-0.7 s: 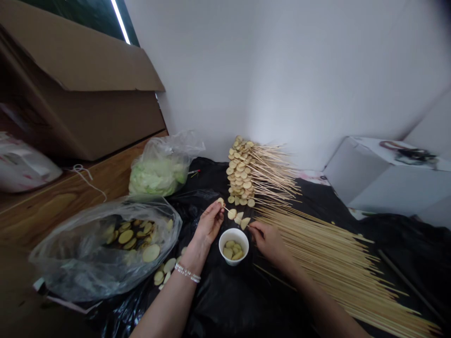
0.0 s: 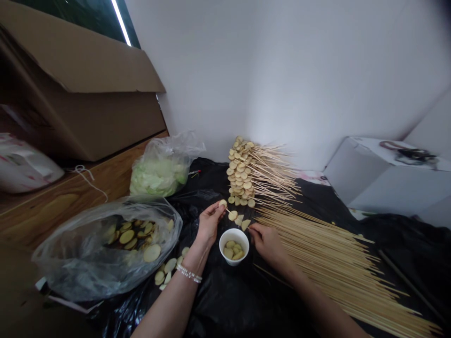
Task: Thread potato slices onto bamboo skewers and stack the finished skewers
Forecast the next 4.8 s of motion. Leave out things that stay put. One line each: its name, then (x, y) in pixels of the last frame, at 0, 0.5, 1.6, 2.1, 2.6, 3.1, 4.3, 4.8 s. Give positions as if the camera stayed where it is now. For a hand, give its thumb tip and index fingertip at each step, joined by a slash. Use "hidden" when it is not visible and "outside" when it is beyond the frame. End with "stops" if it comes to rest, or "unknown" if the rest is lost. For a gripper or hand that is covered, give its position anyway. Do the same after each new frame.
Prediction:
bamboo skewer with potato slices: (246, 224) (244, 226) (245, 224) (246, 224) (246, 224) (246, 224) (263, 202) (286, 162)
round potato slice: (223, 204) (221, 204) (223, 205) (224, 206) (225, 205) (225, 206) (246, 181) (271, 142)
left hand: (226, 206)/(223, 201) (222, 203)/(219, 203) (224, 205)/(222, 204) (226, 206)/(224, 205) (227, 207)/(226, 206) (228, 207)/(227, 207) (236, 210)/(236, 208) (237, 213)/(236, 211)
right hand: (250, 229)/(249, 240) (249, 230)/(248, 239) (251, 230)/(251, 239) (252, 229)/(252, 239) (252, 230)/(252, 239) (252, 230)/(252, 239) (268, 211)/(265, 212) (290, 172)/(288, 170)

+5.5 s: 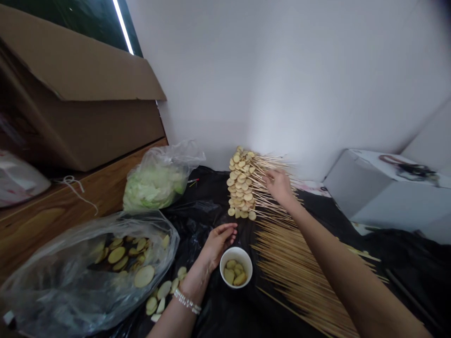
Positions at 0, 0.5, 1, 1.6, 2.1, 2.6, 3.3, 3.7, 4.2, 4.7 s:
white paper cup: (236, 268) (236, 268) (236, 268) (236, 268) (236, 268) (236, 268) (251, 244) (244, 237) (250, 238) (249, 237)
bamboo skewer: hidden hidden hidden (307, 226) (307, 228) (280, 260) (279, 252) (276, 251) stops
handful of potato slices: (235, 273) (235, 273) (235, 273) (235, 273) (235, 273) (235, 273) (251, 244) (247, 240) (235, 240) (235, 244)
left hand: (237, 228)/(237, 226) (238, 227)/(238, 225) (239, 228)/(238, 225) (239, 228)/(238, 226) (239, 228)/(238, 226) (240, 229)/(239, 226) (248, 239)/(250, 225) (235, 223)/(248, 226) (232, 221)/(247, 227) (234, 225)/(245, 229)
right hand: (266, 177)/(263, 175) (290, 214)/(287, 214) (292, 231)/(288, 235) (290, 231)/(289, 235) (286, 228)/(282, 226) (248, 258)/(249, 258) (263, 236)/(255, 233) (244, 258)/(252, 226) (261, 245)/(253, 225) (265, 241)/(252, 225)

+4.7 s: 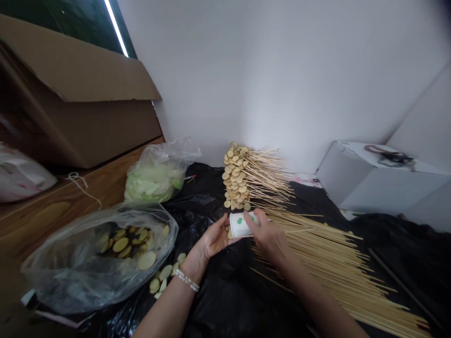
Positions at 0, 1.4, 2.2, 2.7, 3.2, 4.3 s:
white paper cup: (242, 224) (248, 220) (239, 221) (230, 235) (227, 245) (232, 246)
bamboo skewer: (266, 234) (270, 228) (268, 237) (258, 247) (257, 248) (262, 231)
handful of potato slices: (229, 232) (230, 230) (220, 228) (222, 222) (220, 222) (221, 226)
left hand: (228, 215)/(239, 218) (230, 217)/(238, 221) (225, 217)/(227, 218) (225, 215)/(228, 215) (219, 214)/(224, 209) (224, 218)/(225, 209)
right hand: (256, 228)/(245, 213) (260, 227)/(251, 209) (243, 232)/(248, 213) (230, 255)/(237, 219) (230, 268)/(236, 242) (248, 227)/(249, 225)

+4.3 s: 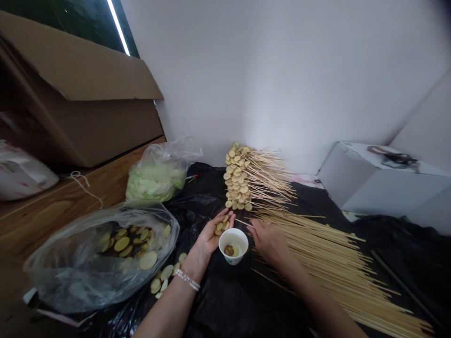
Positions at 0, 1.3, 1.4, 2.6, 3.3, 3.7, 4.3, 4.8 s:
bamboo skewer: (264, 232) (264, 231) (264, 231) (261, 233) (263, 253) (262, 232) stops
handful of potato slices: (223, 225) (222, 226) (213, 221) hidden (224, 230) (223, 228) (221, 232) (221, 232)
round potato slice: hidden hidden hidden (216, 210) (232, 218) stops
left hand: (226, 217)/(227, 209) (225, 212)/(226, 211) (214, 205)/(216, 212) (214, 211)/(217, 212) (232, 216)/(230, 216) stops
right hand: (250, 227)/(251, 226) (254, 227)/(253, 228) (254, 227)/(253, 228) (250, 231)/(245, 222) (241, 259)/(237, 262) (253, 226)/(251, 228) stops

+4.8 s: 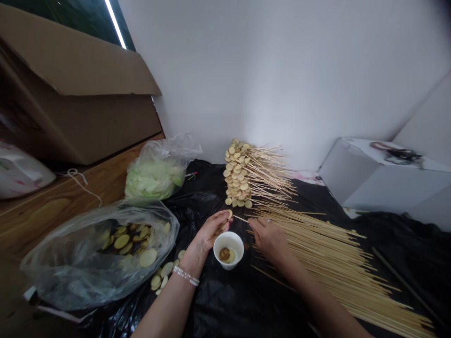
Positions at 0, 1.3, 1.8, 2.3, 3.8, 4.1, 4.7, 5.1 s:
bamboo skewer: (261, 228) (261, 233) (262, 235) (262, 239) (261, 235) (261, 237) (261, 239) (261, 234)
right hand: (254, 226)/(249, 225) (253, 229)/(249, 232) stops

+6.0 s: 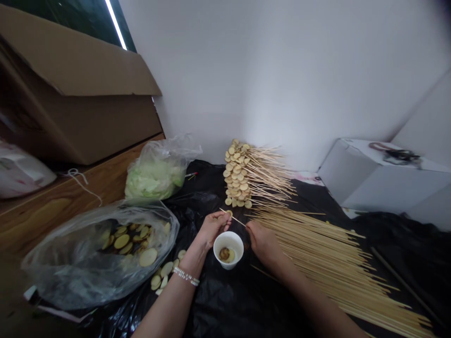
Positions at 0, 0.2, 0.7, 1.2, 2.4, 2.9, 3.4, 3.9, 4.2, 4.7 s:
round potato slice: (229, 214) (236, 220) (239, 217) (240, 218) (238, 221) stops
round potato slice: hidden hidden (222, 216) (224, 211) (218, 208) stops
left hand: (233, 215)/(232, 217) (239, 220)/(237, 222) (220, 207)/(228, 208) (223, 212)/(224, 206) (216, 211)/(215, 206) (216, 210)/(214, 205) (219, 209)/(216, 206) (220, 208)/(217, 207) stops

